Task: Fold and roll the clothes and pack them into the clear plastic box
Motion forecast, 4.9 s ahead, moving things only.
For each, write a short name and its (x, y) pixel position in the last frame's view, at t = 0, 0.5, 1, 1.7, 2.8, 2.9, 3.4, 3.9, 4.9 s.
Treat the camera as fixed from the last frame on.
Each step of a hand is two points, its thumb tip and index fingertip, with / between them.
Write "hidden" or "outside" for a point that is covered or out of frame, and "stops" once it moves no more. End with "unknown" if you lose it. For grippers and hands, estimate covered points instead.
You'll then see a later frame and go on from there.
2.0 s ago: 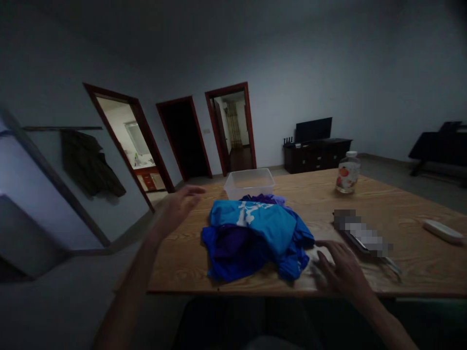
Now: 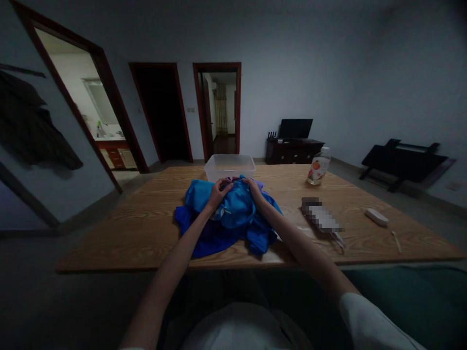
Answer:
right hand: (244, 182)/(242, 182) (236, 188)/(235, 183) stops

